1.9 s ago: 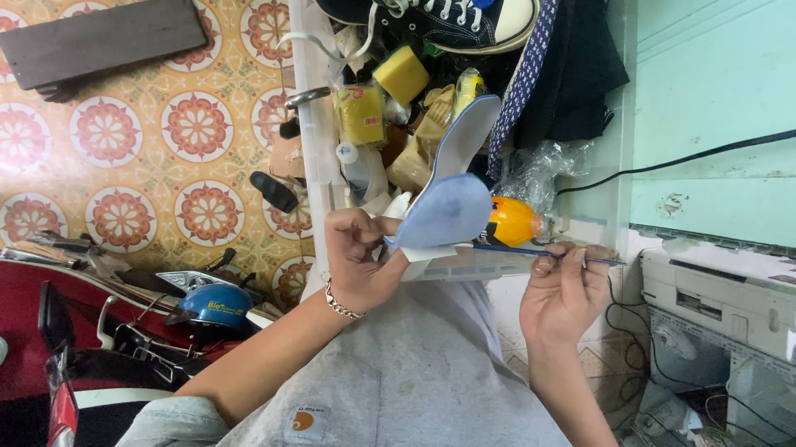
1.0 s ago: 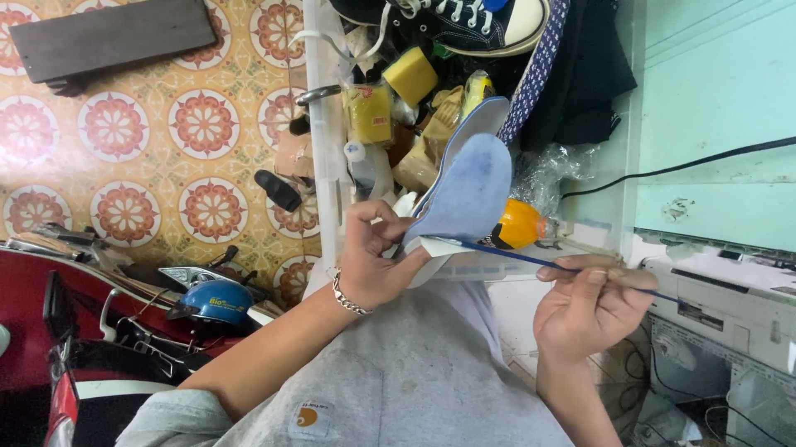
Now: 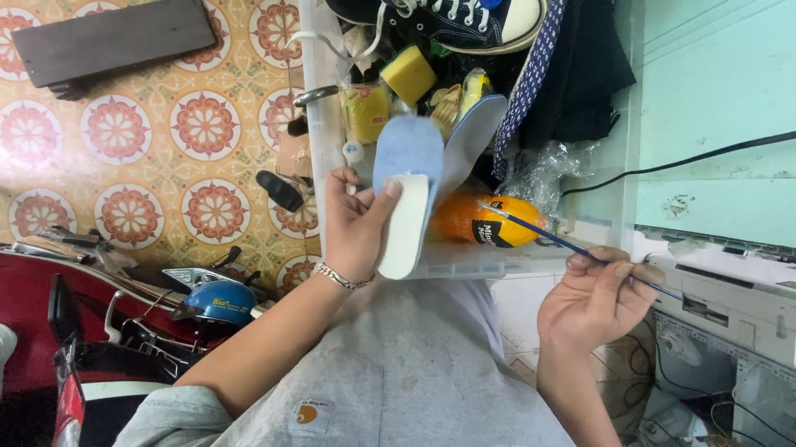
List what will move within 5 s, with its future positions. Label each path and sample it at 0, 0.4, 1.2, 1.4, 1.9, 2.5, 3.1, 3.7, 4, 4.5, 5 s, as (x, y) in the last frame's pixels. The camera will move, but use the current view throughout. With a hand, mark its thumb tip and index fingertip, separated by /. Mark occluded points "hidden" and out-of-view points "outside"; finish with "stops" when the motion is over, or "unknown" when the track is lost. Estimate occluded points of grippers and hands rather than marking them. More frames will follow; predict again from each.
blue insole with white heel pad: (407, 194) (423, 190) (440, 166) (445, 168) (448, 162) (453, 168) (444, 170) (444, 182) (436, 190) (410, 221) (425, 227)
thin blue paintbrush: (572, 247) (583, 247) (510, 222) (509, 224) (511, 215) (553, 207) (557, 211) (547, 215) (542, 220) (689, 291) (663, 267)
left hand: (391, 188)/(360, 187) (422, 214)/(416, 193) (454, 286)/(451, 185) (455, 283)/(453, 188) (449, 261)/(457, 179) (468, 255)/(467, 186) (491, 251)/(470, 236) (473, 242)/(476, 182) (469, 242)/(477, 208) (444, 279)/(487, 252) (457, 280)/(456, 258)
right hand: (621, 262)/(633, 266) (631, 277)/(651, 289) (469, 264)/(475, 254) (472, 262)/(475, 255) (475, 257)/(478, 247) (499, 248)/(500, 245) (510, 246)/(507, 246) (514, 246)/(507, 247) (511, 254)/(508, 251) (726, 297)/(751, 288) (694, 269)/(711, 258)

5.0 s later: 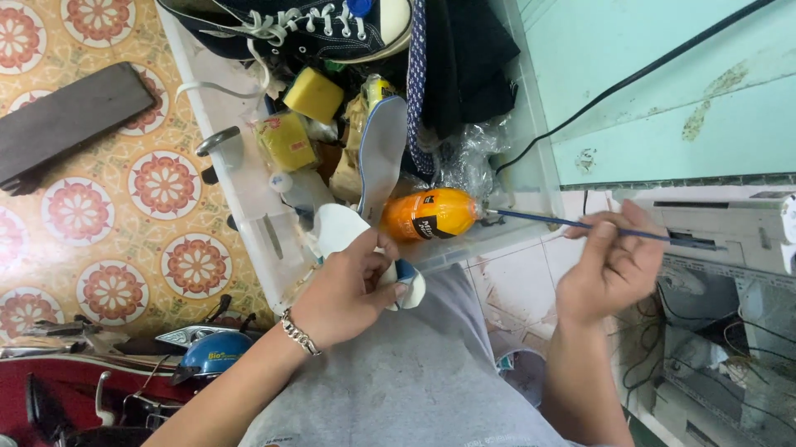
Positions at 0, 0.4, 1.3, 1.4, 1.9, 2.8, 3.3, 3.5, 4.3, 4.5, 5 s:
thin blue paintbrush: (585, 226) (496, 204) (618, 222) (616, 223) (608, 257) (529, 297) (533, 292) (511, 267) (470, 324) (478, 338) (521, 332)
left hand: (400, 287)/(393, 266) (400, 290)/(407, 283) (397, 283)/(398, 284) (398, 283)/(398, 284) (396, 281)/(397, 281) (396, 282)/(396, 284) (397, 281)/(397, 286) (397, 279)/(399, 284) (395, 279)/(398, 284) (397, 281)/(398, 284) (409, 288)/(415, 273)
right hand: (611, 221)/(623, 207) (502, 198)/(497, 192) (655, 218)/(654, 220) (655, 219)/(653, 220) (640, 249)/(648, 245) (550, 289)/(555, 289) (557, 283)/(561, 285) (541, 251)/(532, 251) (476, 348)/(479, 342) (487, 380)/(494, 362) (536, 336)/(542, 331)

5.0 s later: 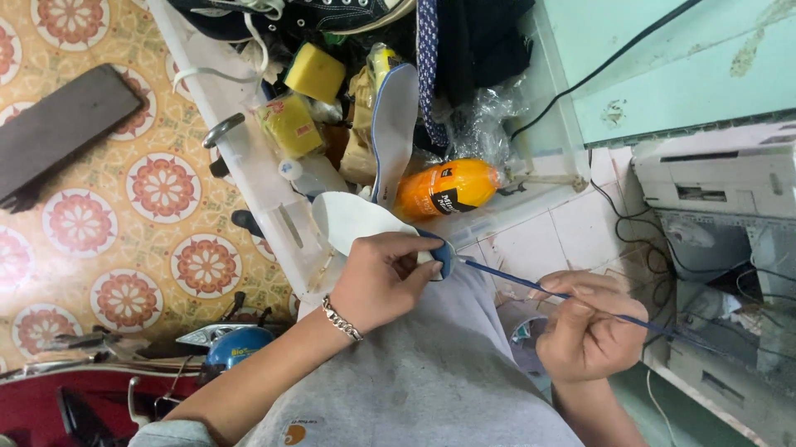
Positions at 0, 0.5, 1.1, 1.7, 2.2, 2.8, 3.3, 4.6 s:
thin blue paintbrush: (566, 297) (559, 284) (560, 281) (572, 270) (569, 269) (568, 249) (565, 245) (553, 253)
right hand: (583, 299)/(587, 294) (598, 280)/(596, 287) (592, 280)/(587, 279) (627, 271)/(621, 268) (605, 268)/(596, 267) (603, 241)/(591, 240) (596, 236)/(585, 236) (590, 239)/(580, 238)

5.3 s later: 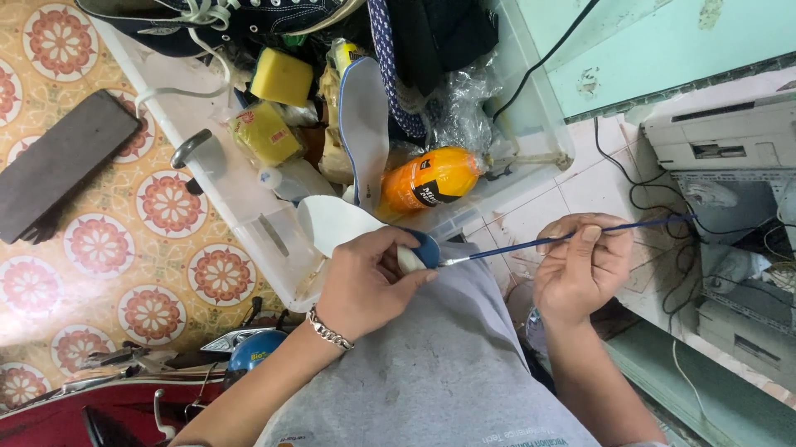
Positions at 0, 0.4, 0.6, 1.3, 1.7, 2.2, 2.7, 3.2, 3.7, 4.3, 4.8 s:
blue insole with white heel pad: (359, 228) (361, 229) (362, 230) (367, 229) (368, 228) (368, 226) (369, 226) (367, 227) (368, 239) stops
thin blue paintbrush: (555, 240) (566, 237) (557, 240) (541, 223) (535, 227) (536, 224) (545, 211) (550, 201) (538, 219) (529, 213) (531, 224)
left hand: (426, 272)/(414, 245) (424, 274)/(414, 256) (423, 274)/(415, 260) (411, 260)/(419, 259) (411, 260)/(418, 260) (413, 260)/(419, 261) (412, 260)/(418, 262) (414, 263)/(420, 263) (394, 262)/(396, 239) (380, 262)/(387, 246) (380, 262)/(390, 243)
right hand: (597, 225)/(588, 224) (609, 224)/(602, 222) (601, 228)/(593, 226) (571, 206)/(562, 205) (567, 209)/(557, 208) (560, 204)/(552, 205) (575, 196)/(568, 195) (588, 190)/(582, 187) (575, 201)/(569, 202) (556, 193)/(549, 193) (556, 204)/(554, 207)

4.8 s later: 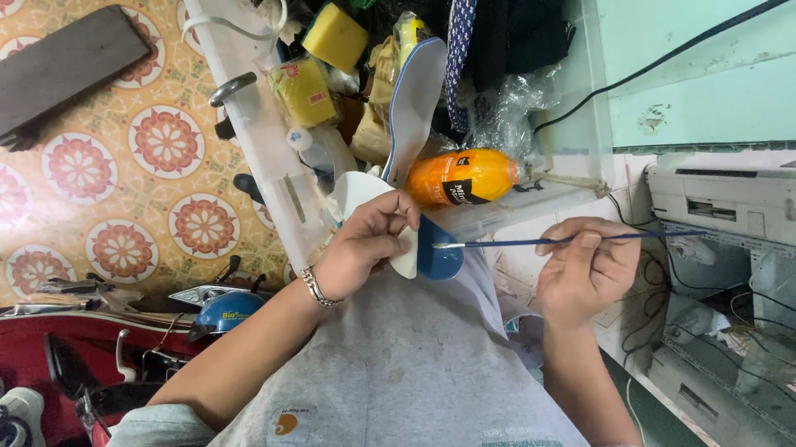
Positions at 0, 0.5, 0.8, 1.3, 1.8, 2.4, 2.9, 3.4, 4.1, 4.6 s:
blue insole with white heel pad: (398, 225) (398, 226) (397, 226) (403, 228) (417, 219) (422, 222) (425, 223) (423, 225) stops
thin blue paintbrush: (563, 241) (573, 247) (577, 245) (680, 215) (544, 165) (558, 170) (687, 198) (652, 221) (573, 210) (562, 209)
left hand: (405, 247)/(419, 230) (406, 249)/(423, 234) (408, 250)/(422, 235) (407, 249)/(415, 241) (431, 261)/(443, 256) (417, 254)/(429, 248) (404, 231)/(410, 230) (391, 225)/(397, 215) (404, 235)/(414, 226) (404, 238)/(416, 230)
right hand: (595, 227)/(590, 230) (609, 230)/(600, 236) (606, 231)/(598, 238) (706, 211)/(700, 224) (544, 152)/(550, 154) (593, 154)/(594, 151) (731, 189)/(726, 201) (694, 209)/(699, 216) (603, 195)/(599, 199) (590, 193)/(587, 199)

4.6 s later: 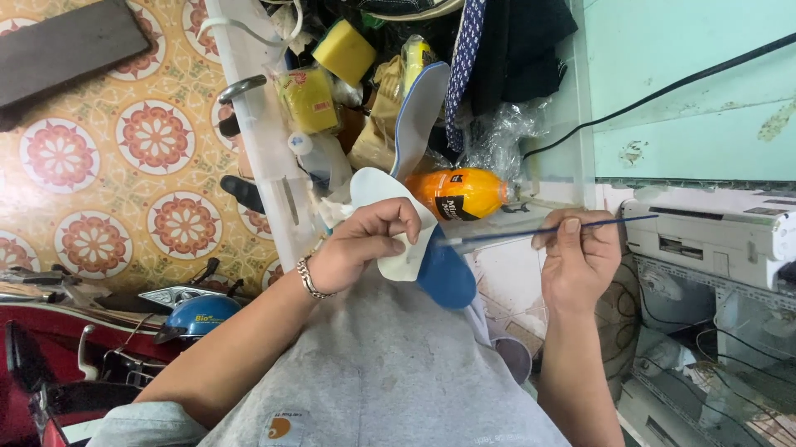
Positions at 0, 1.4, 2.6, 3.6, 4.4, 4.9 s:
thin blue paintbrush: (547, 230) (548, 236) (550, 243) (547, 254) (559, 242) (640, 250)
right hand: (574, 217)/(571, 222) (576, 218)/(578, 221) (582, 222)/(579, 224) (574, 237)/(573, 240) (582, 235)/(578, 238) (667, 249)/(661, 256)

